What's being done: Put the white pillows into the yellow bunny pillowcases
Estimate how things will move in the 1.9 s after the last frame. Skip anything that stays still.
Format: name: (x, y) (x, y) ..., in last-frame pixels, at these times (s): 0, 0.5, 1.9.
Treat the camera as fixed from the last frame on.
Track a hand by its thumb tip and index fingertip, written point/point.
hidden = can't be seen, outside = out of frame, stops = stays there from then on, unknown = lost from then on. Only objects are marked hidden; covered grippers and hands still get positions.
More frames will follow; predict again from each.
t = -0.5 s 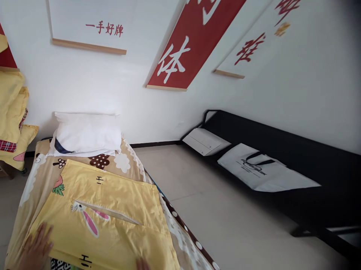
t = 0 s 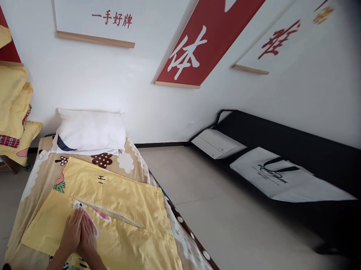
left hand: (73, 224)/(79, 212) (58, 220)/(63, 212) (87, 178)/(89, 170)
right hand: (83, 229)/(84, 215) (120, 225)/(123, 212) (158, 207)/(163, 201)

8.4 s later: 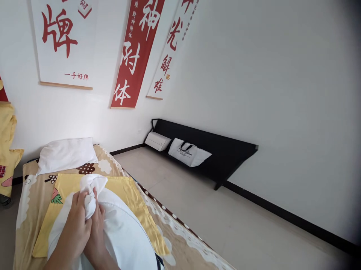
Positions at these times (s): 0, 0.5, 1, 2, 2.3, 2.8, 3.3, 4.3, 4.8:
yellow bunny pillowcase: (71, 191) (71, 191) (71, 191) (97, 190) (100, 187) (93, 192) (93, 190) (87, 188) (84, 187)
white pillow with navy stripe: (110, 229) (156, 221) (195, 215) (149, 222) (149, 222) (142, 211) (130, 203) (113, 196) (116, 194)
left hand: (88, 212)/(92, 193) (70, 194)/(69, 190) (73, 210)/(72, 212) (95, 228)/(100, 216) (94, 216)/(97, 213) (95, 218)/(96, 221) (91, 215)/(92, 211) unknown

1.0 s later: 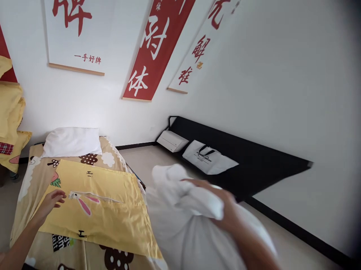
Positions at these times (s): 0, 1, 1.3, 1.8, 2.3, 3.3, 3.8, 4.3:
yellow bunny pillowcase: (96, 204) (94, 190) (95, 188) (89, 188) (90, 186) (88, 182) (87, 179) hidden
white pillow with navy stripe: (197, 225) (145, 219) (145, 219) (139, 207) (129, 197) (110, 188) (114, 186) (112, 188)
left hand: (65, 194)/(65, 196) (89, 213)/(96, 203) (89, 203)/(93, 200) (90, 204)/(91, 208) (87, 201)/(89, 198) unknown
right hand: (190, 199)/(183, 184) (109, 228)/(103, 216) (108, 226)/(101, 213) (108, 216)/(103, 208) (118, 201)/(112, 195) (95, 194)/(92, 193) (92, 193)/(90, 195) (91, 189)/(89, 190)

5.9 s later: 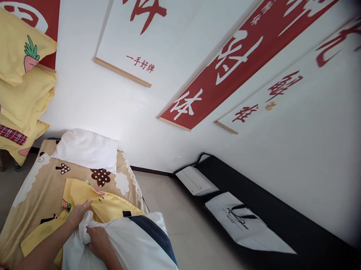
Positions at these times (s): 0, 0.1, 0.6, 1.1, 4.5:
yellow bunny pillowcase: (85, 202) (85, 201) (84, 205) (80, 201) (72, 220)
white pillow with navy stripe: (124, 244) (124, 242) (122, 242) hidden (136, 248)
left hand: (83, 215)/(93, 209) (84, 213)/(95, 208) (81, 234)/(92, 224) (77, 227)/(78, 217) (99, 227)/(101, 225)
right hand: (92, 242)/(87, 237) (92, 239)/(87, 234) (107, 227)/(107, 216) unknown

